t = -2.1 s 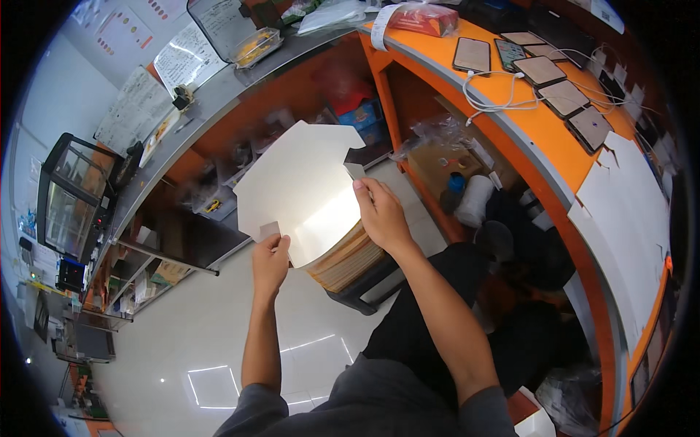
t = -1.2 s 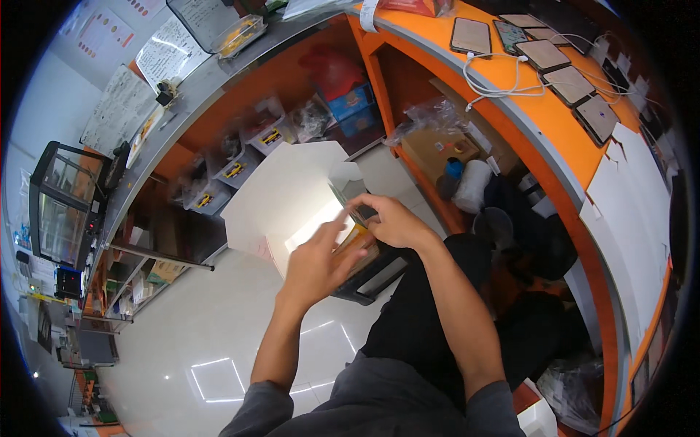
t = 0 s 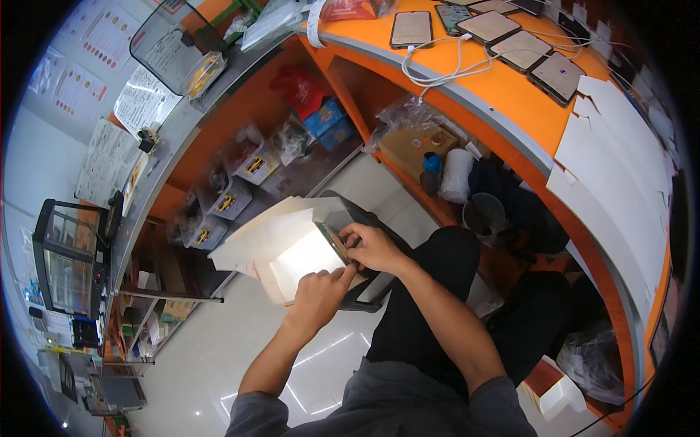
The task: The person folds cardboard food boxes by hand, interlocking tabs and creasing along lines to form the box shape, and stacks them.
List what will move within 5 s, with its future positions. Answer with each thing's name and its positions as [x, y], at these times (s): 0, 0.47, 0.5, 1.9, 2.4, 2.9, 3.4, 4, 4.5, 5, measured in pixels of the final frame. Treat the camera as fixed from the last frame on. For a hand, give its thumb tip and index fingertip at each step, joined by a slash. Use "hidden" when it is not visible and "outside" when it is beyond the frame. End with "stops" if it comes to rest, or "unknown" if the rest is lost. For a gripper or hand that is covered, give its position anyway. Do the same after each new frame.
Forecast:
printed cardboard food box: [293, 249] [276, 239] [275, 238] [285, 252] [291, 239] [292, 237] [290, 232] [298, 231] stops
printed cardboard food box: [616, 180] [616, 180] [616, 180] [616, 180] [616, 180] [616, 180] [616, 180] [619, 175] [621, 183] [420, 219]
stack of nested food boxes: [352, 280] [352, 280] [352, 280] [315, 298] [328, 285] [329, 285] [335, 273] [354, 276] stops
left hand: [336, 286]/[347, 270] [314, 250]/[326, 243] [314, 251]/[326, 244] [254, 274]/[257, 267] [272, 268]/[283, 261] [273, 265]/[283, 260] [277, 265]/[287, 261] [278, 273]/[242, 267] [367, 296]/[338, 266] [349, 293]/[373, 266]
right hand: [344, 257]/[340, 238] [340, 251]/[340, 239] [339, 250]/[340, 239] [331, 255]/[336, 257] [341, 232]/[342, 236] [344, 233]/[346, 236] [494, 248]/[517, 222] [617, 279]/[625, 249] [658, 257]/[655, 232] [465, 411]/[464, 398]

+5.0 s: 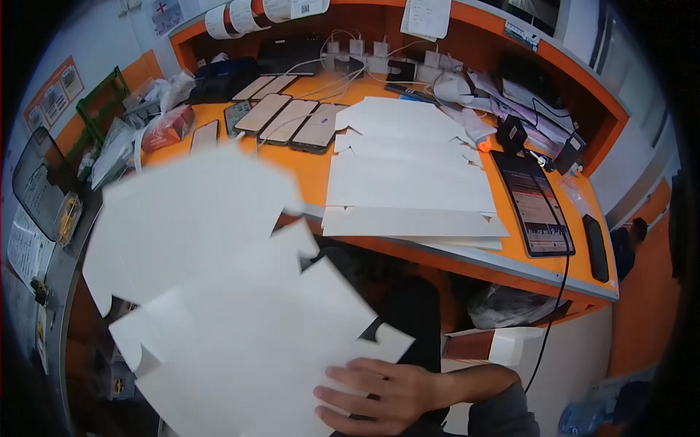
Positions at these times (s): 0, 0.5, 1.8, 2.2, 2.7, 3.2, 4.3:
printed cardboard food box: [235, 300] [297, 347] [324, 340] [325, 345] [328, 350] [307, 336] [282, 341]
left hand: [224, 377]/[234, 350] [286, 396]/[284, 381] [309, 386]/[315, 384] [293, 385]/[307, 385] [295, 381]/[289, 378] [342, 352]/[340, 345] [318, 352]/[335, 350]
right hand: [347, 416]/[328, 407] [350, 421]/[332, 414] [399, 377]/[370, 366] [359, 368]/[369, 384] [359, 360]/[386, 379] [424, 326]/[396, 323] [354, 381]/[347, 368]

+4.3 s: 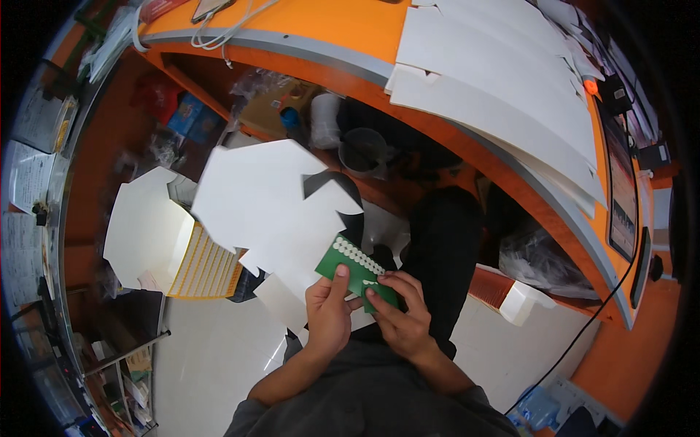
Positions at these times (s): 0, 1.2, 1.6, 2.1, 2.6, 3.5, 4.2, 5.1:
printed cardboard food box: [295, 240] [297, 247] [305, 250] [299, 233] [302, 216] [284, 242] [277, 315] [308, 277]
left hand: [339, 265]/[359, 265] [207, 258]/[200, 254] [234, 255]/[229, 249] [366, 260]/[363, 240] [343, 275]/[361, 270] [380, 318]/[378, 301] [368, 306]/[363, 278] [360, 306]/[370, 276]
right hand: [372, 309]/[369, 293] [403, 282]/[399, 273] [417, 279]/[414, 270] [396, 293]/[391, 288] [371, 323]/[372, 318] [370, 296]/[380, 274] [344, 320]/[347, 311] [379, 293]/[391, 282]

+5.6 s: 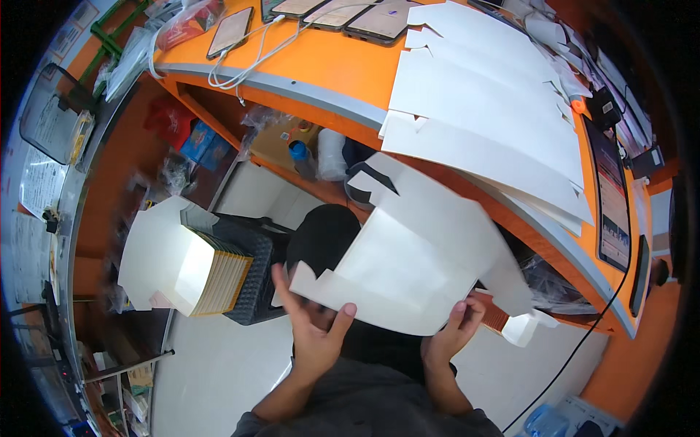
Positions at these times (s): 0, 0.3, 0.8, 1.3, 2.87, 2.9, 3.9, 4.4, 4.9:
printed cardboard food box: [410, 257] [409, 281] [413, 292] [417, 299] [434, 322] [434, 322] [164, 269] [159, 264] [151, 256]
left hand: [344, 305]/[291, 266] [335, 302]/[350, 270] [360, 328]/[386, 302] [375, 321]/[391, 300] [388, 318]/[390, 287] [387, 318]/[389, 287] [149, 314]/[152, 306] [143, 311]/[142, 287] [141, 291]/[148, 275]
right hand: [456, 303]/[460, 301] [403, 325]/[401, 320] [408, 296]/[404, 272] [407, 310]/[398, 292] [413, 327]/[403, 317] [411, 328]/[401, 319] [201, 246]/[202, 221] [179, 244]/[174, 206] [164, 239]/[164, 213]

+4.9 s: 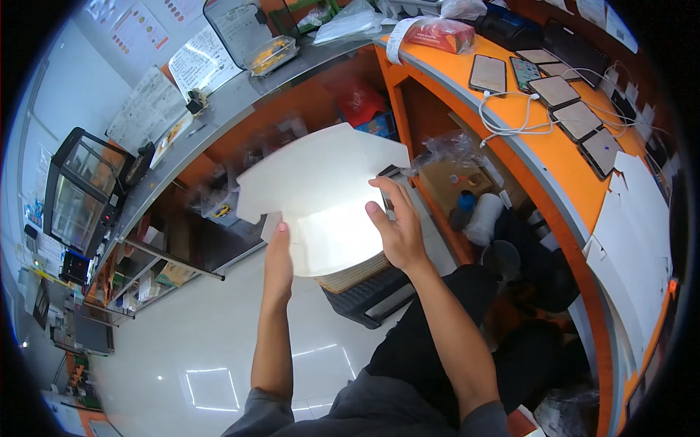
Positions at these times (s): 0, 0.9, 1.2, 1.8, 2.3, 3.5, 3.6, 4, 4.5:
printed cardboard food box: [326, 208] [315, 214] [320, 210] [322, 215] [329, 223] [316, 213] [317, 211] [320, 229] [321, 230]
stack of nested food boxes: [352, 275] [352, 275] [352, 275] [352, 275] [352, 275] [352, 275] [352, 275] [340, 283] [337, 285]
left hand: [284, 226]/[297, 218] [290, 239]/[288, 239] [343, 249]/[334, 225] [363, 250]/[372, 238] [360, 260]/[377, 248] [353, 234]/[356, 230] [342, 229]/[343, 225] [286, 247]/[285, 250] [286, 247]/[285, 254]
right hand: [366, 207]/[374, 184] [370, 202]/[366, 209] [377, 226]/[366, 213] [376, 231]/[375, 206] [375, 243]/[377, 223] [364, 228]/[366, 230] [365, 227]/[369, 231] [359, 232]/[363, 238] [363, 237]/[365, 239]

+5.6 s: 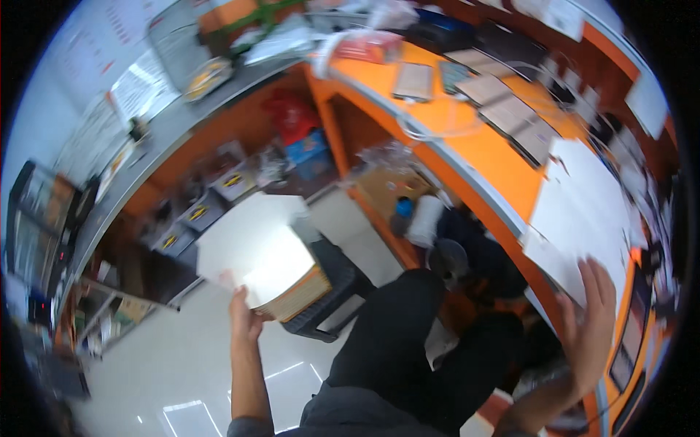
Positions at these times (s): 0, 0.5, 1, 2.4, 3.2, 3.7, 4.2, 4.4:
flat cardboard box blank: [580, 219] [576, 212] [577, 226] [575, 221] [634, 196] [357, 301] [374, 307] [394, 309]
left hand: [242, 286]/[251, 279] [244, 290]/[233, 291] [339, 303]/[317, 276] [503, 296]/[499, 243] [502, 289]/[498, 233] [322, 377]/[340, 334] [344, 350]/[351, 341] [356, 350]/[364, 344]
right hand: [565, 302]/[586, 267] [586, 298]/[584, 284] [584, 298]/[583, 288] [534, 273]/[539, 254] [642, 271]/[652, 240] [359, 415]/[343, 404] [415, 377]/[424, 369] [442, 360]/[458, 345]

